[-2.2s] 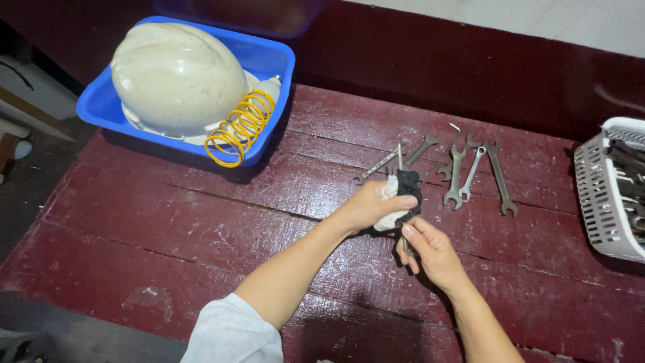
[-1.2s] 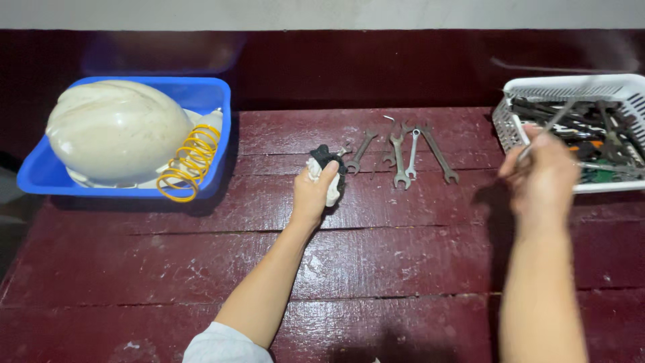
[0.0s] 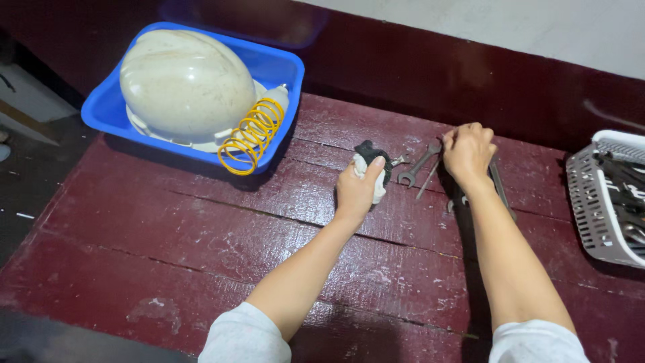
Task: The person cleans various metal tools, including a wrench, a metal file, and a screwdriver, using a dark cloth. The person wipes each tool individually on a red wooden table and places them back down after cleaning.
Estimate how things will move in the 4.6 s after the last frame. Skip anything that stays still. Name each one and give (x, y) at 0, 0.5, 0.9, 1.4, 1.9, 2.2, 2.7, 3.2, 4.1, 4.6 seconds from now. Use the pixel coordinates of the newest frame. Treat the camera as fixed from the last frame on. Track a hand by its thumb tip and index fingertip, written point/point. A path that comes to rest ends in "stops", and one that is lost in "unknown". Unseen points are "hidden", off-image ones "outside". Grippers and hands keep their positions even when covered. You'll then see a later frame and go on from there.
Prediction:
black and white cloth: (372, 169) (358, 162) (435, 217) (412, 208) (332, 171) (359, 182) (399, 207) (404, 211) (415, 224) (418, 230)
thin dark metal tool with bent end: (431, 173) (435, 205) (434, 206) (432, 206) (446, 192) (403, 197) (410, 209) (419, 223) (423, 232) (422, 214)
left hand: (380, 161)/(377, 163) (369, 153)/(366, 153) (419, 212)/(437, 190) (396, 210)/(418, 192) (353, 173)/(348, 159) (365, 172)/(369, 171) (412, 204)/(411, 202) (418, 213)/(414, 213) (426, 224)/(422, 222) (427, 225)/(423, 222)
right hand: (450, 136)/(455, 136) (491, 180)/(480, 179) (462, 201)/(455, 199) (448, 206)/(444, 205) (467, 207)/(460, 204) (461, 214)/(456, 213) (439, 216)/(431, 219) (414, 231)/(414, 228) (419, 244)/(416, 245) (415, 247)/(412, 247)

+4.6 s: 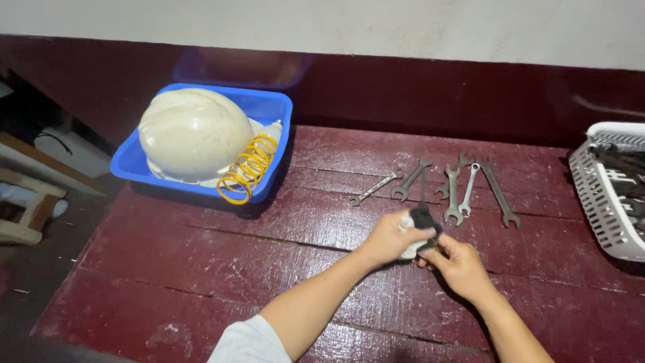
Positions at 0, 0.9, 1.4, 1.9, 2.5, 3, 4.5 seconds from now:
black and white cloth: (419, 232) (408, 210) (409, 217) (398, 208) (420, 229) (413, 219) (386, 194)
thin dark metal tool with bent end: (423, 217) (423, 233) (424, 240) (418, 237) (429, 246) (427, 240) (428, 226)
left hand: (426, 226)/(424, 224) (421, 203)/(418, 204) (418, 213)/(418, 212) (411, 207)/(412, 206) (428, 224)/(427, 224) (421, 216)/(421, 216) (397, 188)/(397, 188)
right hand: (421, 250)/(420, 250) (423, 252)/(423, 240) (427, 255)/(420, 246) (427, 256)/(420, 251) (430, 255)/(424, 252) (431, 256)/(423, 251) (448, 245)/(446, 223)

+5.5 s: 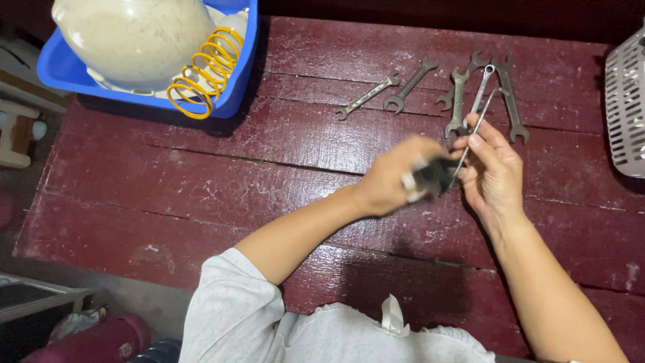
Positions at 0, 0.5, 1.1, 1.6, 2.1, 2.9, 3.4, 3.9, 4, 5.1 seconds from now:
black and white cloth: (431, 176) (398, 127) (407, 132) (389, 118) (376, 112) (377, 114) (375, 115) (384, 119) (411, 144) (411, 138)
thin dark metal tool with bent end: (472, 136) (409, 158) (420, 159) (414, 151) (409, 147) (409, 149) (407, 149) (411, 150) (424, 166) (421, 160)
left hand: (431, 178)/(442, 157) (408, 126)/(407, 123) (412, 126)/(414, 129) (399, 114)/(401, 119) (387, 104)/(392, 112) (388, 105)/(393, 109) (387, 107)/(392, 114) (398, 114)/(398, 119) (423, 140)/(421, 143) (422, 137)/(422, 137)
right hand: (467, 141)/(463, 121) (422, 171)/(410, 157) (428, 168)/(417, 159) (426, 170)/(418, 164) (426, 170)/(417, 164) (423, 171)/(413, 166) (424, 172)/(414, 167) (425, 171)/(415, 166) stops

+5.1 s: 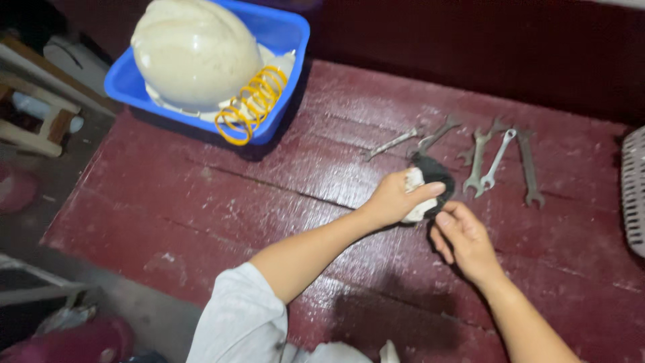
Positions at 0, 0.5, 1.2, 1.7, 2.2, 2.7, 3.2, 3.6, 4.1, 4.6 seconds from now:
black and white cloth: (428, 188) (409, 170) (407, 170) (397, 161) (412, 169) (414, 175) (414, 180) (413, 172) (400, 168) (410, 169)
thin dark metal tool with bent end: (435, 210) (429, 206) (428, 205) (423, 200) (430, 203) (430, 201) (432, 205) (437, 208) (431, 199) (434, 201)
left hand: (439, 189)/(439, 188) (417, 173)/(419, 165) (413, 166)/(414, 167) (406, 157)/(409, 161) (421, 169)/(423, 169) (423, 174)/(423, 172) (423, 177)/(423, 175) (412, 159)/(420, 168) (391, 147)/(412, 161) (406, 151)/(420, 163)
right hand: (440, 217)/(432, 213) (438, 221)/(422, 215) (438, 224)/(423, 216) (437, 225)/(422, 216) (439, 224)/(424, 215) (437, 219)/(425, 209) (441, 213)/(431, 205) (449, 215)/(436, 209) (453, 211)/(442, 205) (451, 207)/(440, 202)

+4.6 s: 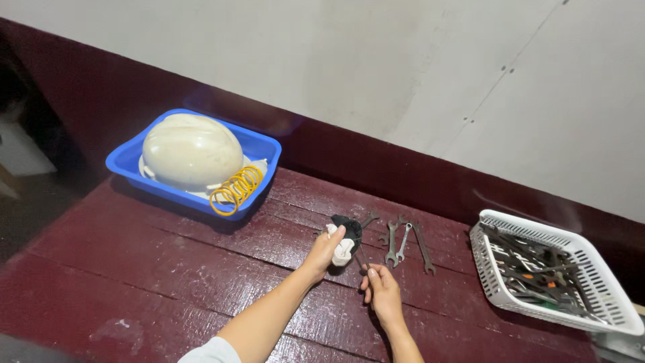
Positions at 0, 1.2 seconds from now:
black and white cloth: (344, 240) (355, 253)
left hand: (342, 227)/(350, 237) (360, 248)/(360, 250)

